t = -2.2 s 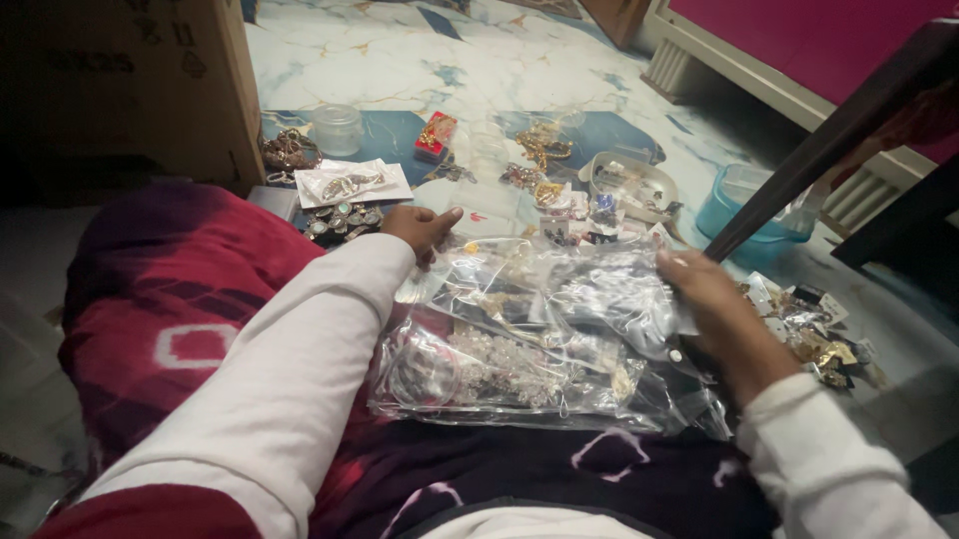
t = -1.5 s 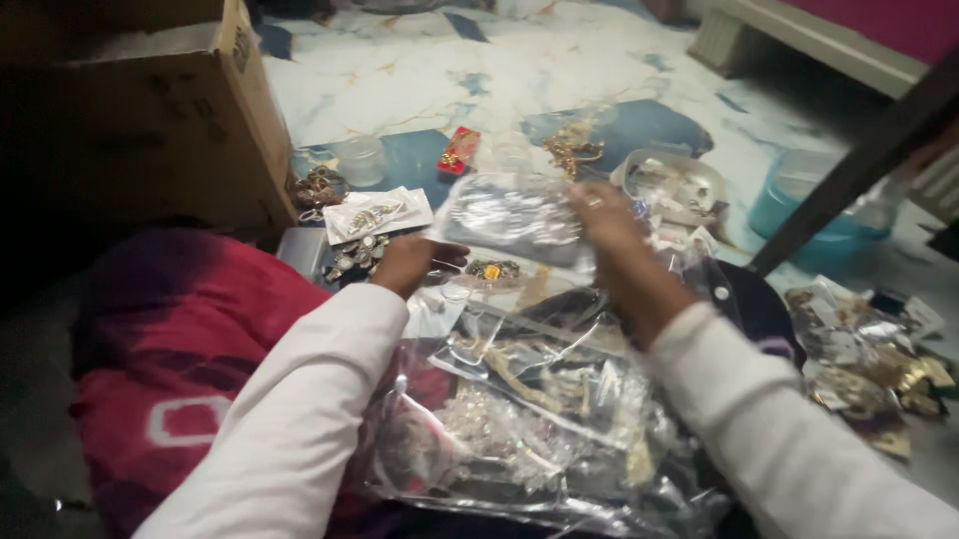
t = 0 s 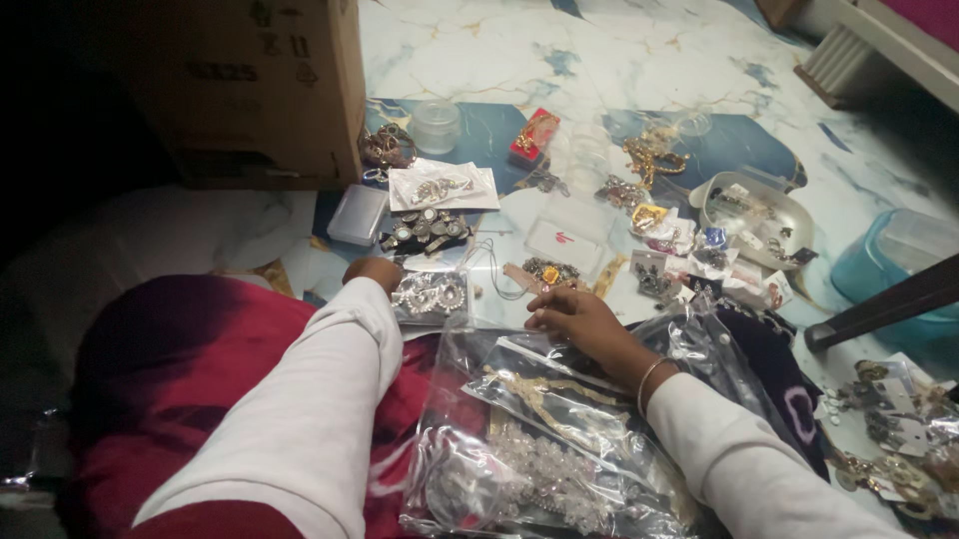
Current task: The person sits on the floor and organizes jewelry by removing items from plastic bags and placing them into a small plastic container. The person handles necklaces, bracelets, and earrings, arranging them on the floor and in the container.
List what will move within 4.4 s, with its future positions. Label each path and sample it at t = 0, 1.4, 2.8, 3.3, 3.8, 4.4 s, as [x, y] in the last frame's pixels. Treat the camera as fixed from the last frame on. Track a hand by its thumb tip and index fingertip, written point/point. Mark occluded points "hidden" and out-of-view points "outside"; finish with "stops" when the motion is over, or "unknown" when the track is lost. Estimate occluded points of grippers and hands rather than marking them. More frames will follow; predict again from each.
white jewelry card packets: [442, 189] [442, 189] hidden hidden [460, 109] [448, 137]
bunch of wristwatches: [427, 231] [435, 234] [414, 215] stops
left hand: [402, 268]/[380, 268] [440, 239]/[400, 208] unknown
right hand: [541, 315]/[533, 312] [529, 288]/[531, 257] [467, 148]/[466, 148] [463, 150]/[465, 152] [463, 149]/[460, 126] [461, 170]/[453, 154]

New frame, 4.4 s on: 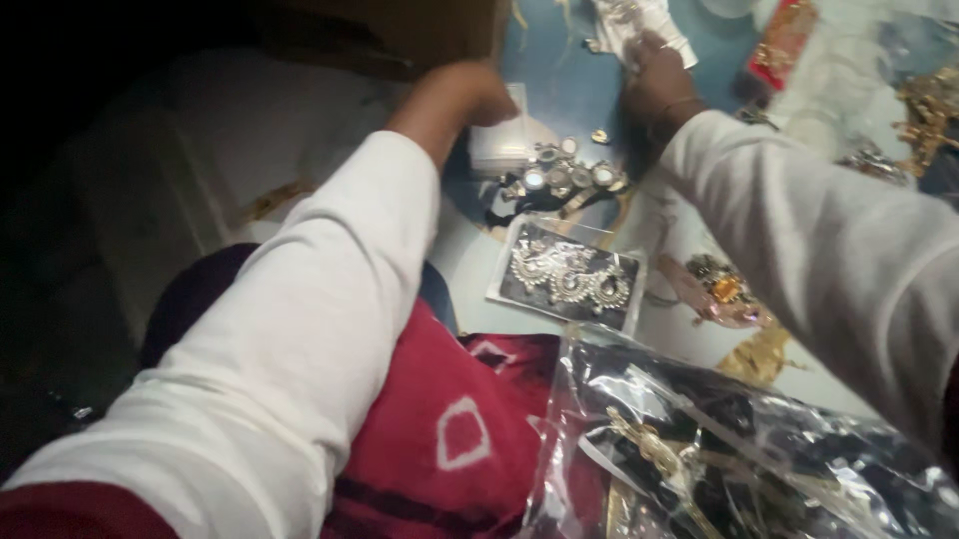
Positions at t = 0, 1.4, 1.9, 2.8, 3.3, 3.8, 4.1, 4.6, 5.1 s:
small frosted plastic box: [501, 135] outside stops
bunch of wristwatches: [557, 180] [538, 116] [562, 157] [543, 49] stops
small dark silver ornament: [764, 109] [764, 109] [764, 109] [764, 109] [764, 109] [764, 109] [764, 109] [748, 136] [786, 81]
small round clear container: [817, 128] [817, 128] [817, 128] [817, 128] [812, 120] [805, 112] [817, 88] [840, 56] [840, 56]
left hand: [511, 117]/[496, 107] [526, 69]/[511, 58] [509, 62]/[507, 50] [520, 81]/[513, 58] [512, 87]/[509, 60] [508, 88]/[507, 55] [507, 91]/[509, 59] [506, 90]/[508, 61] [506, 96]/[506, 67]
right hand: [631, 76]/[627, 50] [524, 74]/[536, 37] [533, 182]/[566, 108] [558, 55]/[575, 29] [734, 88]/[761, 70] [817, 124]/[837, 109] [813, 111]/[851, 95] [744, 159]/[778, 151] [831, 140]/[851, 124]

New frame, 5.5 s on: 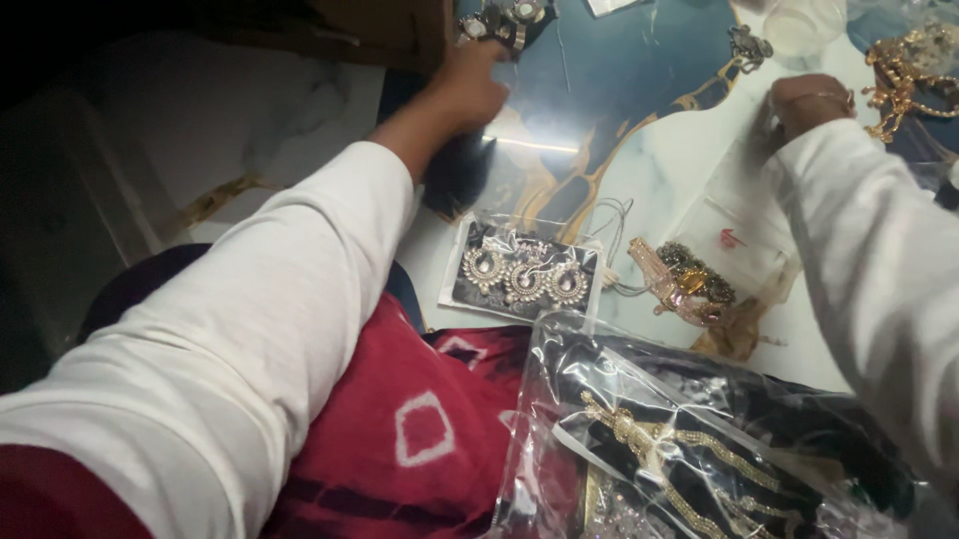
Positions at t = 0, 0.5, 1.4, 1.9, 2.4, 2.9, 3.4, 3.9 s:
clear plastic box with red mark: [734, 232] [734, 232] [678, 144] [676, 37] [668, 75] [687, 46] [709, 49] [709, 49]
rose-gold bracelet and orange-stone pendant bunch: [683, 281] [683, 281] [683, 281] [683, 281] [683, 281] [683, 281] [685, 262] [698, 126]
silver and copper jewelry cluster: [802, 102] [809, 53] [817, 64] stops
left hand: [501, 84]/[506, 52] [569, 201]/[594, 142] [541, 213]/[570, 129] [542, 217]/[570, 135] [541, 218]/[570, 135] [541, 219]/[571, 134] [526, 211]/[563, 136] [523, 215]/[566, 129]
right hand: [779, 112]/[794, 104] [784, 88]/[793, 81] [645, 173]/[673, 169] [639, 63]/[664, 23] [686, 77]/[687, 55] [715, 32]/[720, 14] [665, 289]/[733, 232] [687, 145]/[720, 107]

